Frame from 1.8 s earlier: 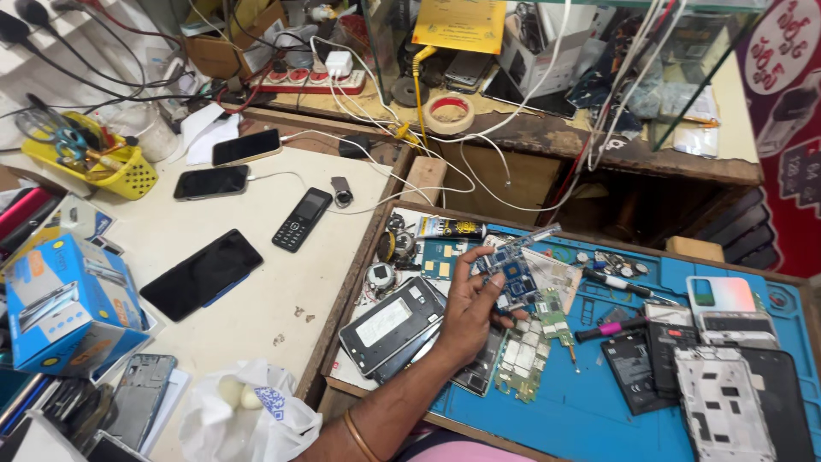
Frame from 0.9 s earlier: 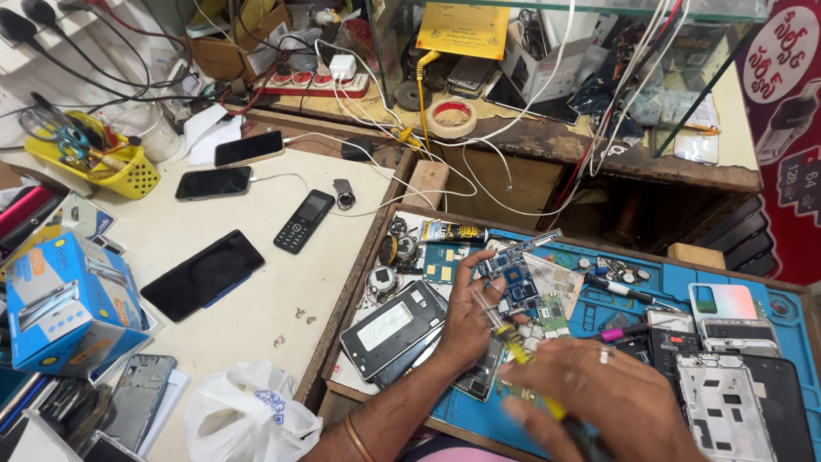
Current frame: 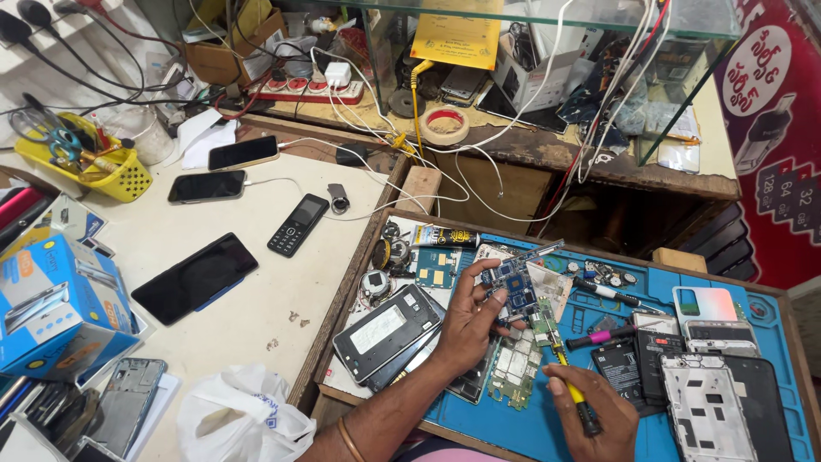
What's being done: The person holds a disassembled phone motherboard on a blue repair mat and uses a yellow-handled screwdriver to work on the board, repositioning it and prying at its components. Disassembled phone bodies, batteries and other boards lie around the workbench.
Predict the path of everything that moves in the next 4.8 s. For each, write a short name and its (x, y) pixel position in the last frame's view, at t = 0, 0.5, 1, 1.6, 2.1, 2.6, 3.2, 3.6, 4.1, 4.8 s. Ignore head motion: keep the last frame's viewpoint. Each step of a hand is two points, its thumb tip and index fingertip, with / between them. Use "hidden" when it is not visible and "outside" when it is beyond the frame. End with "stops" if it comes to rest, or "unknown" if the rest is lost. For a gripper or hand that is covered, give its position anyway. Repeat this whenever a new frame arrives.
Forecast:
blue phone motherboard: (514, 286) (520, 285) (525, 282) (526, 284) (523, 279) (518, 276) (532, 281) (535, 287) (526, 295) (530, 305)
yellow and black screwdriver: (571, 384) (577, 381) (581, 378) (588, 383) (591, 379) (593, 388) (602, 391) (601, 391) (597, 396) (604, 406)
left hand: (502, 295)/(498, 262) (506, 291)/(506, 261) (511, 285)/(511, 256) (507, 284)/(513, 261) (504, 278)/(504, 252) (498, 274)/(496, 251) (528, 306)/(513, 262) (523, 304)/(518, 267) (512, 302)/(506, 266) (515, 313)/(512, 272)
right hand: (556, 382)/(555, 367) (564, 381)/(561, 365) (566, 376)/(565, 358) (574, 381)/(575, 360) (576, 377)/(570, 357) (583, 384)/(577, 360) (591, 386)/(585, 364) (590, 386)/(590, 363) (585, 393)/(588, 362) (587, 400)/(585, 374)

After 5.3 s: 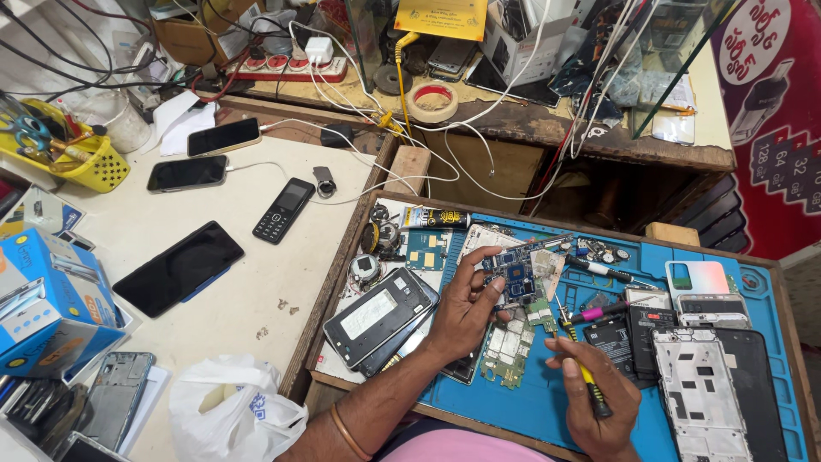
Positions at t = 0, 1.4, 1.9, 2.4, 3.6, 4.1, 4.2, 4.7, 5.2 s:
blue phone motherboard: (514, 275) (521, 279) (522, 279) (513, 269) (502, 262) stops
left hand: (501, 283)/(498, 249) (509, 290)/(508, 253) (510, 289)/(507, 253) (518, 302)/(496, 247) (498, 277)/(480, 237) (495, 273)/(476, 232) (495, 274)/(475, 232) (495, 274)/(477, 232) (504, 281)/(478, 233)
right hand: (568, 361)/(565, 338) (575, 367)/(577, 334) (577, 372)/(571, 347) stops

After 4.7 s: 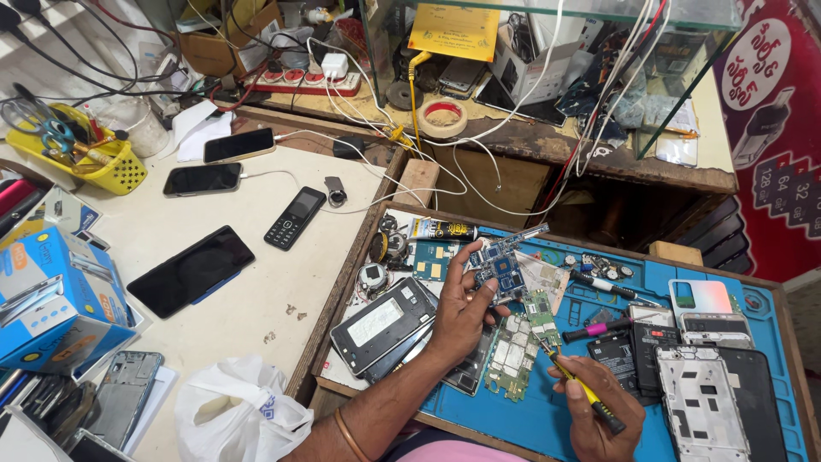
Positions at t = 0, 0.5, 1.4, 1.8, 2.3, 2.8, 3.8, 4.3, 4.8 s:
blue phone motherboard: (500, 269) (498, 267) (512, 278) (535, 310) (542, 332) (496, 276) (488, 270) stops
yellow and black screwdriver: (580, 384) (581, 384) (581, 380) (569, 373) (571, 381) (568, 387) stops
left hand: (493, 282)/(477, 242) (501, 289)/(478, 242) (498, 283)/(495, 252) (518, 318)/(526, 279) (523, 337)/(538, 299) (494, 297)/(478, 251) (483, 287)/(468, 247) stops
right hand: (574, 379)/(566, 358) (576, 379)/(569, 359) (576, 375)/(570, 352) (558, 373)/(561, 344) (559, 381)/(562, 349) (557, 387)/(558, 356) stops

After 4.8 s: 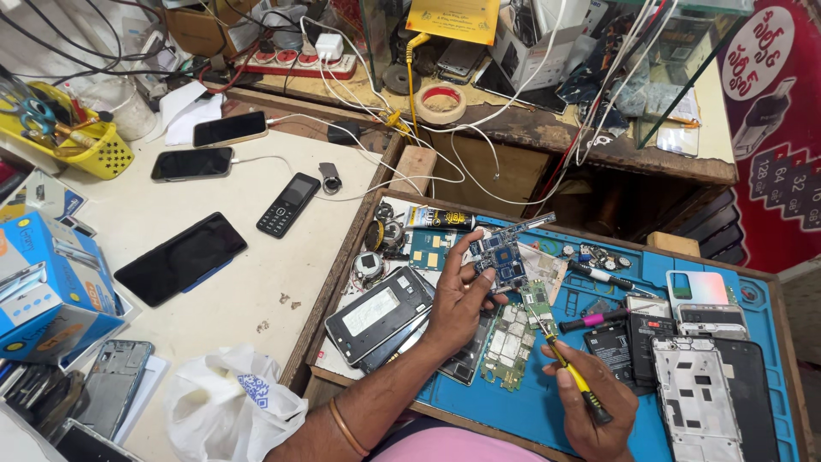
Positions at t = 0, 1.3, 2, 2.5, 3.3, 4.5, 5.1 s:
blue phone motherboard: (502, 258) (504, 259) (509, 262) (510, 261) (508, 260) (518, 280) (520, 282)
left hand: (492, 272)/(478, 232) (487, 266)/(487, 239) (492, 268)/(491, 236) (507, 286)/(492, 237) (510, 292)/(488, 237) (524, 324)/(500, 252) (525, 325)/(506, 254)

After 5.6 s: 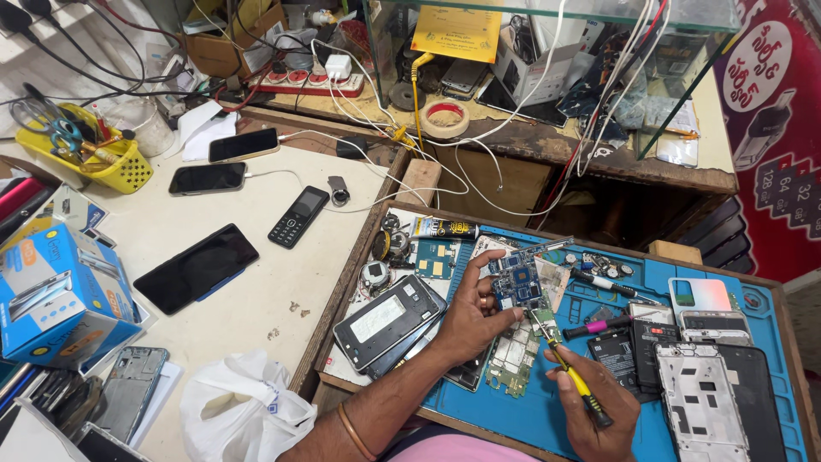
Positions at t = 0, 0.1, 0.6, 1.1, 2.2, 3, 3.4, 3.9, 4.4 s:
blue phone motherboard: (517, 278) (516, 277) (514, 281) (536, 312) (532, 310) (534, 316) (534, 317) (503, 288) (499, 292)
yellow and black screwdriver: (572, 375) (572, 374) (571, 378) (572, 370) (570, 385) (589, 382) (590, 384) (600, 391) (596, 395)
left hand: (519, 315)/(502, 254) (517, 311)/(501, 253) (514, 311)/(499, 255) (527, 345)/(533, 284) (521, 344)/(520, 282) (525, 355)/(527, 288) (526, 355)/(526, 288) (507, 320)/(487, 263) (501, 311)/(484, 265)
right hand: (563, 376)/(563, 347) (563, 375)/(564, 347) (560, 377)/(561, 348) (560, 368)/(564, 341) (559, 383)/(560, 356) (573, 375)/(569, 359) (574, 376)/(571, 363) (582, 379)/(581, 363) (578, 383)/(575, 367)

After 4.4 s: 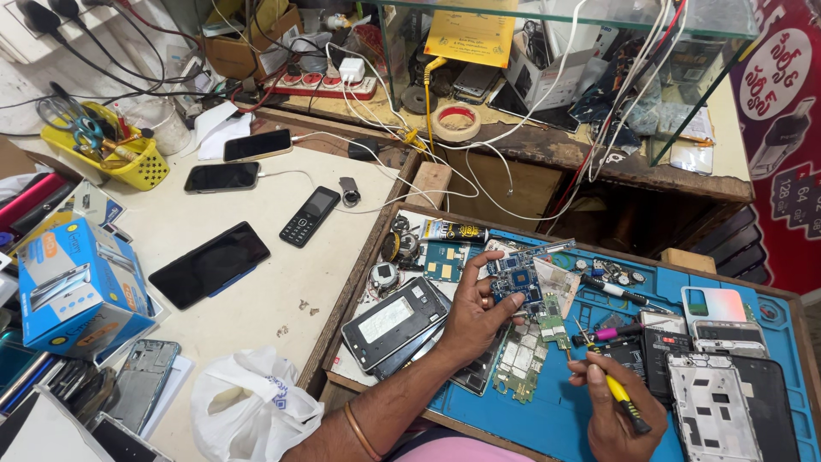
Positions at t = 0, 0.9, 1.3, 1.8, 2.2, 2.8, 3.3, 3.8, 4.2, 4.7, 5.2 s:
blue phone motherboard: (517, 280) (516, 285) (516, 298) (519, 312) (515, 311) (506, 286) (529, 316) (534, 338) (532, 332) (503, 283) (498, 281)
yellow and black screwdriver: (612, 381) (606, 381) (603, 385) (601, 381) (598, 382) (597, 383) (583, 389) (573, 380) (563, 383) (571, 396) (572, 401)
left hand: (519, 297)/(502, 253) (513, 292)/(503, 259) (508, 294)/(505, 269) (511, 295)/(515, 279) (508, 294)/(514, 275) (511, 303)/(495, 259) (522, 331)/(524, 290) (522, 327)/(541, 308) (518, 322)/(535, 305) (497, 305)/(486, 261) (504, 320)/(478, 259)
right hand: (595, 370)/(591, 354) (590, 369)/(588, 354) (586, 372)/(584, 358) (584, 369)/(582, 355) (580, 369)/(580, 355) (585, 376)/(580, 358) (571, 380)/(566, 354) (559, 372)/(561, 347) (549, 377)/(551, 352) (558, 387)/(559, 362) (556, 393)/(559, 368)

